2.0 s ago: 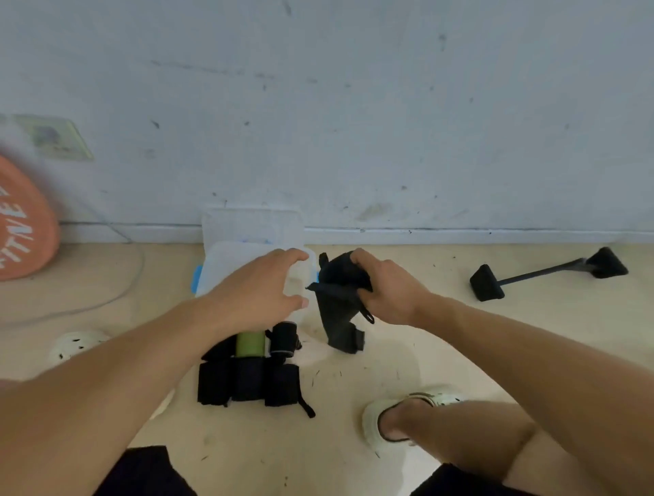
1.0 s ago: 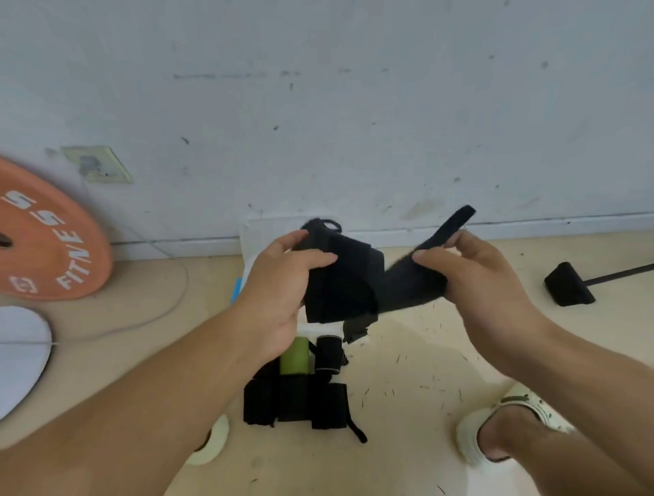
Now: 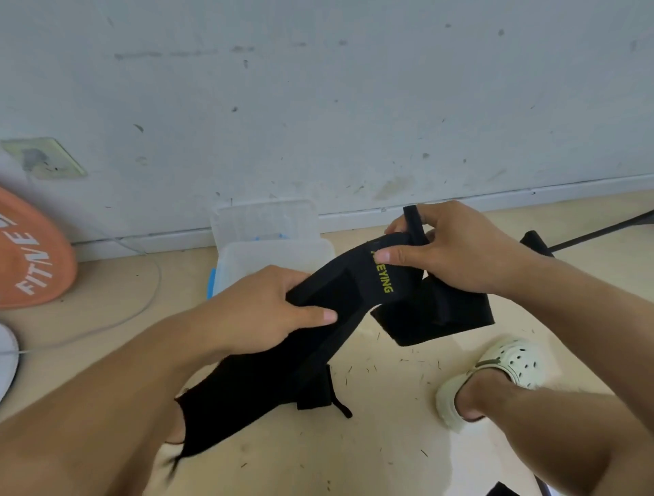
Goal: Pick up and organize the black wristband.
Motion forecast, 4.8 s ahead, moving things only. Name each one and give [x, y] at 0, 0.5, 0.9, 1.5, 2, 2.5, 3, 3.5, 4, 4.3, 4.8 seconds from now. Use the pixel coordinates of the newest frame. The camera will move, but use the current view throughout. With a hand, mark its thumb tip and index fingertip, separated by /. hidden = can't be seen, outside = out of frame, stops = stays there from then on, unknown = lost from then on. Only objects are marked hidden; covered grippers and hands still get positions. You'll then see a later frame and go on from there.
black wrist wrap with yellow lettering: [307, 332] [345, 289] [347, 293] [361, 311] [300, 262] [246, 246] [291, 250] [298, 227] [305, 263] [309, 283] [343, 268]
black wrist wrap with yellow lettering: [439, 312] [455, 318] [416, 314] [390, 273] [348, 241] [328, 227] [357, 237] [338, 261] [299, 268] [358, 224] [381, 224]
left hand: [337, 311]/[340, 302] [338, 308]/[327, 270] [361, 268]/[358, 266] [358, 256]/[361, 239] [309, 199]/[273, 175] [220, 173]/[189, 164] [295, 221]/[272, 195] [320, 232]/[300, 217] [302, 226]/[293, 227] [292, 235]/[294, 232] [342, 243]/[300, 160]
right hand: [374, 251]/[392, 249] [373, 274]/[380, 267] [363, 218]/[362, 235] [398, 167]/[393, 198] [333, 250]/[328, 251] [367, 249]/[370, 249] [408, 208]/[406, 193] [393, 225]/[392, 197] [316, 302]/[303, 282] [379, 192]/[382, 182] [388, 206]/[369, 202]

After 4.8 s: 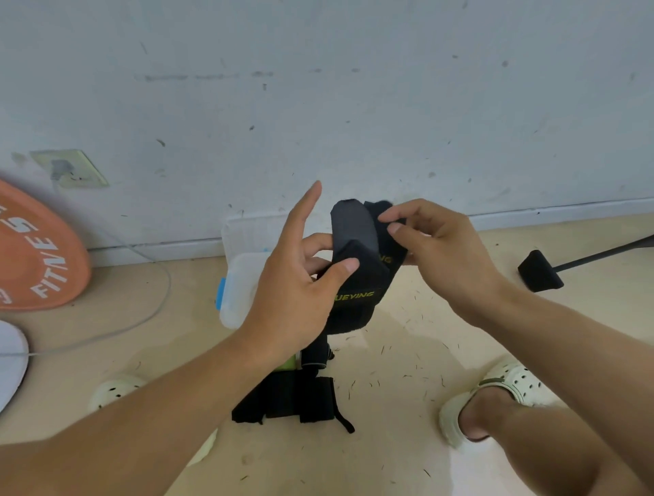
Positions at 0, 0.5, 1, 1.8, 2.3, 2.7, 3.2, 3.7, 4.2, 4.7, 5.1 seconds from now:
black wrist wrap with yellow lettering: [354, 281] [353, 271] [366, 266] [404, 363] [397, 368] [378, 364] [366, 339] [382, 321] [342, 335] [357, 316] [364, 317]
black wrist wrap with yellow lettering: [390, 240] [382, 212] [323, 231] [346, 281] [343, 281] [326, 270] [329, 272] [292, 240] [346, 239] [334, 275] [335, 266]
left hand: [353, 257]/[317, 180] [331, 231]/[309, 204] [306, 217]/[302, 226] [314, 233]/[295, 205] [336, 263]/[305, 214] [339, 245]/[309, 225] [313, 265]/[311, 248] [289, 235]/[244, 195] [345, 264]/[325, 202] [336, 258]/[335, 217] [361, 284]/[331, 209]
right hand: [397, 224]/[380, 220] [378, 225]/[374, 233] [403, 205]/[396, 209] [361, 226]/[361, 248] [353, 234]/[373, 261] [349, 239]/[365, 269] [374, 240]/[356, 233] [378, 305]/[378, 307] [358, 260]/[359, 257] [365, 244]/[369, 241] [364, 246]/[377, 234]

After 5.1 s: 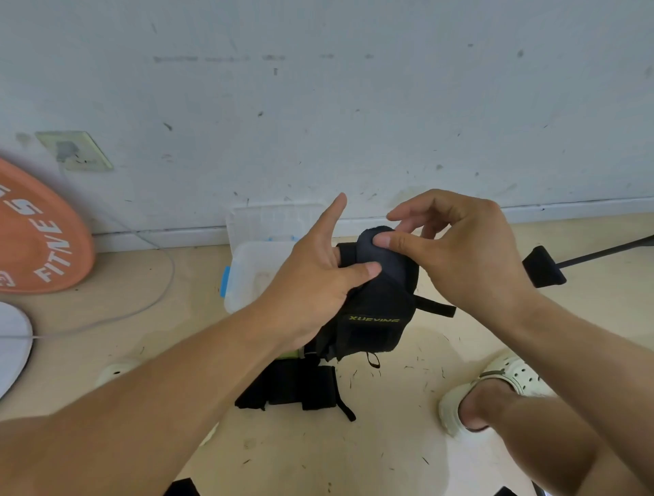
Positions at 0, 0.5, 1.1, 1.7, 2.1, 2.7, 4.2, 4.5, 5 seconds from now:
black wrist wrap with yellow lettering: [376, 305] [345, 335] [304, 386] [309, 366] [327, 355] [315, 340] [311, 368] [314, 369] [316, 372]
black wrist wrap with yellow lettering: [346, 254] [317, 345] [374, 318] [383, 313] [408, 305] [450, 277] [365, 296] [369, 297] [373, 292]
left hand: [373, 272]/[344, 196] [388, 253]/[374, 194] [350, 224]/[376, 254] [332, 214]/[337, 218] [386, 251]/[388, 251] [345, 228]/[329, 209] [385, 251]/[375, 242] [383, 233]/[378, 246] [359, 236]/[364, 236]
right hand: [378, 233]/[393, 221] [366, 274]/[344, 273] [354, 261]/[364, 265] [378, 281]/[390, 292] [374, 257]/[373, 250] [424, 246]/[404, 215] [383, 236]/[382, 205] [367, 273]/[368, 226] [371, 263]/[374, 245]

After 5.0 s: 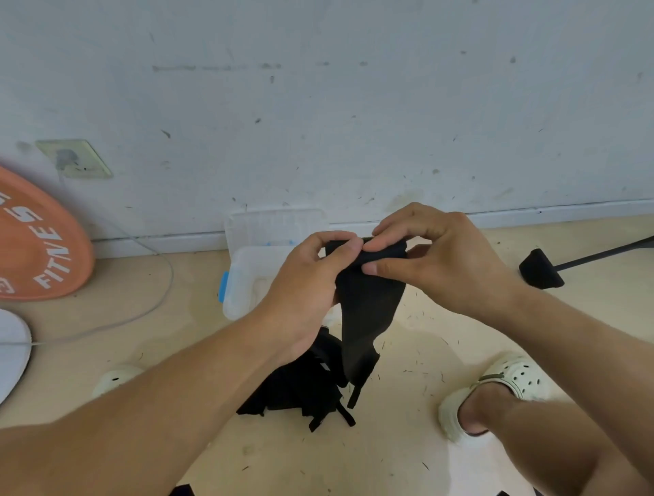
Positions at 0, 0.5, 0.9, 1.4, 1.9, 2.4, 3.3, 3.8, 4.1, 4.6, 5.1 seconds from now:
black wrist wrap with yellow lettering: [312, 376] [306, 377] [300, 378] [299, 372] [300, 375] [299, 378] [300, 377] [305, 383] [311, 383] [312, 391] [313, 390]
black wrist wrap with yellow lettering: [368, 297] [367, 289] [363, 295] [360, 283] [364, 286] [350, 278] [343, 267] [358, 278] [358, 286] [339, 296] [350, 293]
left hand: [354, 241]/[359, 241] [359, 237]/[360, 241] [349, 238]/[358, 242] [351, 253]/[354, 233] [353, 235]/[364, 248] [364, 270]/[350, 227] [352, 251]/[342, 215] [369, 242]/[369, 234] [360, 248]/[354, 230] [342, 222]/[325, 235] [345, 214]/[359, 245]
right hand: [366, 268]/[368, 251] [368, 265]/[372, 242] [369, 261]/[370, 238] [379, 261]/[361, 241] [379, 259]/[369, 236] [370, 266]/[356, 234] [389, 252]/[367, 219] [380, 253]/[373, 225] [399, 248]/[372, 239] [344, 289]/[347, 234] [359, 271]/[366, 244]

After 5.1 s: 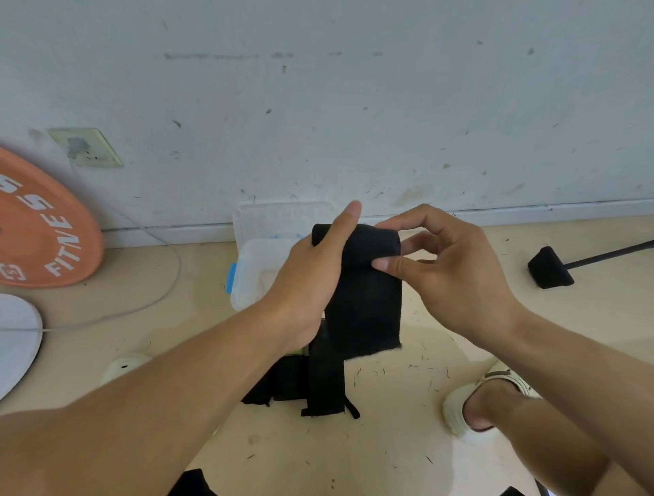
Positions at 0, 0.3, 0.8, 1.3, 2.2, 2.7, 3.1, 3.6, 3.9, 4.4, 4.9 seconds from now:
black wrist wrap with yellow lettering: [325, 380] [330, 378] [333, 370] [342, 353] [349, 316] [357, 321] [365, 321] [368, 293] [374, 303] [387, 282] [372, 296]
black wrist wrap with yellow lettering: [363, 284] [360, 264] [362, 256] [363, 247] [367, 241] [366, 249] [371, 253] hidden hidden hidden hidden
left hand: [359, 205]/[371, 237] [364, 212]/[355, 217] [374, 224]/[359, 220] [373, 219]/[378, 229] [376, 251]/[373, 230] [363, 203]/[379, 242] [373, 234]/[377, 231] [382, 281]/[378, 233] [388, 275]/[376, 236] [382, 225]/[393, 240] [379, 255]/[377, 232]
right hand: [372, 263]/[381, 236] [374, 251]/[377, 208] [385, 241]/[380, 209] [382, 248]/[389, 212] [396, 247]/[377, 222] [397, 264]/[388, 209] [403, 259]/[386, 193] [394, 290]/[371, 227] [396, 282]/[375, 230] [390, 251]/[393, 203] [401, 253]/[384, 202]

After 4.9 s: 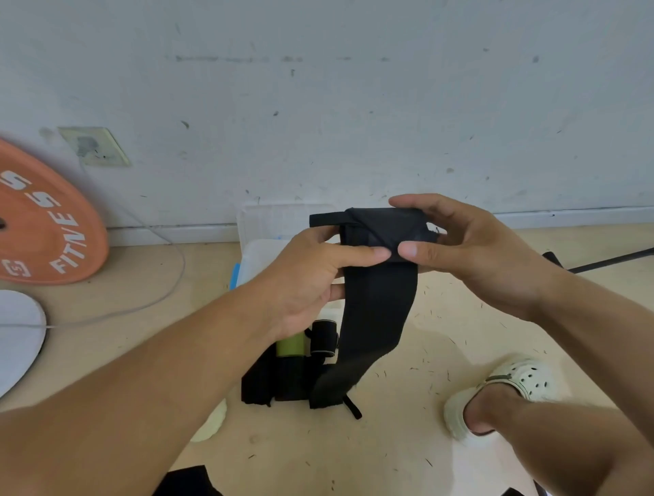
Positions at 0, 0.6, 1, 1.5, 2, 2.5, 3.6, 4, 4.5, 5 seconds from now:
black wrist wrap with yellow lettering: [378, 297] [381, 303] [378, 273] [386, 303] [379, 258] [384, 270] [384, 281] [385, 272] [385, 269] [390, 252]
left hand: [386, 257]/[384, 234] [387, 253]/[379, 227] [384, 275]/[380, 224] [373, 227]/[384, 234] [373, 249]/[371, 217] [384, 255]/[378, 219] [381, 266]/[367, 227] [376, 227]/[381, 226] [377, 279]/[367, 218] [373, 267]/[377, 230]
right hand: [409, 254]/[392, 205] [391, 281]/[386, 203] [399, 252]/[381, 230] [397, 259]/[392, 217] [409, 234]/[389, 215] [404, 245]/[392, 212] [400, 249]/[379, 226] [403, 258]/[397, 206] [396, 238]/[380, 223] [402, 247]/[404, 213]

